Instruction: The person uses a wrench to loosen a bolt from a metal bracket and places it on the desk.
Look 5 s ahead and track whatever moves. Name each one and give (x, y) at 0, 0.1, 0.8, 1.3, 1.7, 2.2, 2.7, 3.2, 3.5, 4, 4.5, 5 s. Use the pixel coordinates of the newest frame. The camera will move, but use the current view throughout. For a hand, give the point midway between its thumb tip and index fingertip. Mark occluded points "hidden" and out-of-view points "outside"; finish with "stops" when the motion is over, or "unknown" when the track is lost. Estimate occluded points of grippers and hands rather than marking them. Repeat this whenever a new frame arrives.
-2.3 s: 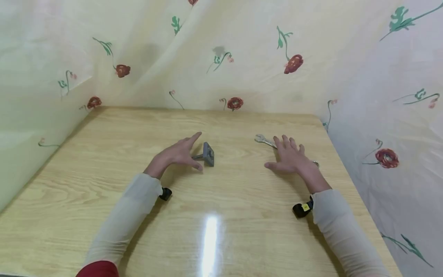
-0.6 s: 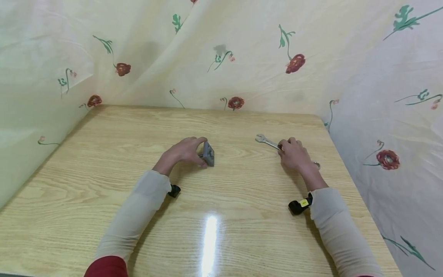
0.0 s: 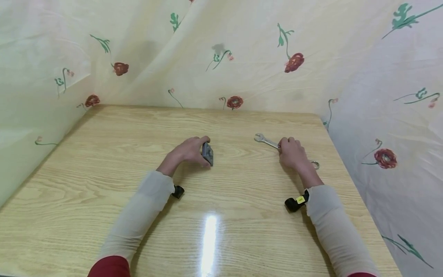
silver combination wrench: (287, 151) (287, 151) (285, 150) (286, 150) (282, 149) (272, 144) (258, 149) (252, 150) (251, 152) (257, 150) (258, 164) (259, 168)
gray metal bracket: (207, 154) (207, 154) (207, 154) (208, 154) (208, 152) (210, 140) (212, 135) (213, 136) (216, 139) (220, 147) (228, 188) (229, 203)
silver hex bolt: (210, 153) (210, 153) (210, 153) (210, 153) (211, 152) (213, 138) (214, 133) (216, 133) (219, 137) (223, 144) (230, 186) (230, 201)
left hand: (218, 153) (217, 154) (216, 157) (217, 156) (218, 155) (221, 141) (224, 135) (226, 135) (228, 138) (233, 149) (237, 194) (238, 206)
right hand: (288, 148) (288, 148) (285, 149) (281, 144) (277, 143) (265, 139) (253, 145) (247, 148) (245, 149) (251, 151) (254, 174) (256, 178)

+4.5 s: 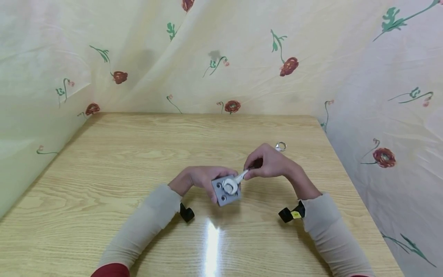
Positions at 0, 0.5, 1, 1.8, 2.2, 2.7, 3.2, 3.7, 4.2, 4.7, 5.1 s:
silver combination wrench: (255, 166) (255, 170) (267, 144) (258, 151) (266, 155) (256, 179) (273, 149) (253, 149) (256, 154) (269, 157) (261, 175)
gray metal bracket: (226, 190) (227, 205) (220, 143) (220, 145) (230, 169) (232, 218) (227, 157) (213, 139) (219, 144) (232, 169) (237, 212)
silver hex bolt: (228, 189) (228, 203) (222, 140) (223, 142) (232, 167) (234, 216) (228, 155) (215, 136) (222, 141) (234, 167) (239, 211)
left hand: (236, 196) (236, 208) (233, 144) (233, 145) (242, 174) (240, 220) (238, 162) (225, 137) (231, 143) (245, 175) (246, 216)
right hand: (251, 176) (253, 180) (260, 142) (249, 150) (258, 163) (254, 195) (264, 148) (249, 148) (245, 151) (259, 165) (258, 194)

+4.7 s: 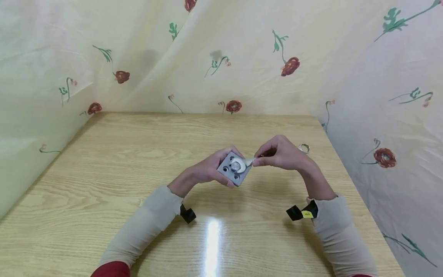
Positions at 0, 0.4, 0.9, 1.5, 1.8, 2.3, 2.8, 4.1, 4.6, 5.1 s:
silver combination wrench: (271, 156) (262, 175) (268, 162) (289, 148) (293, 150) (293, 153) (292, 155) stops
gray metal bracket: (234, 168) (239, 211) (227, 199) (211, 151) (209, 150) (201, 144) (198, 142) (204, 142) (207, 142) (210, 144)
silver hex bolt: (236, 166) (240, 209) (227, 199) (213, 150) (212, 148) (204, 143) (201, 142) (207, 141) (210, 140) (213, 143)
left hand: (246, 174) (247, 215) (236, 206) (221, 156) (219, 154) (212, 148) (208, 146) (216, 145) (219, 144) (222, 145)
right hand: (260, 164) (259, 193) (262, 173) (281, 144) (286, 145) (287, 148) (287, 150) (257, 143) (230, 139) (228, 143)

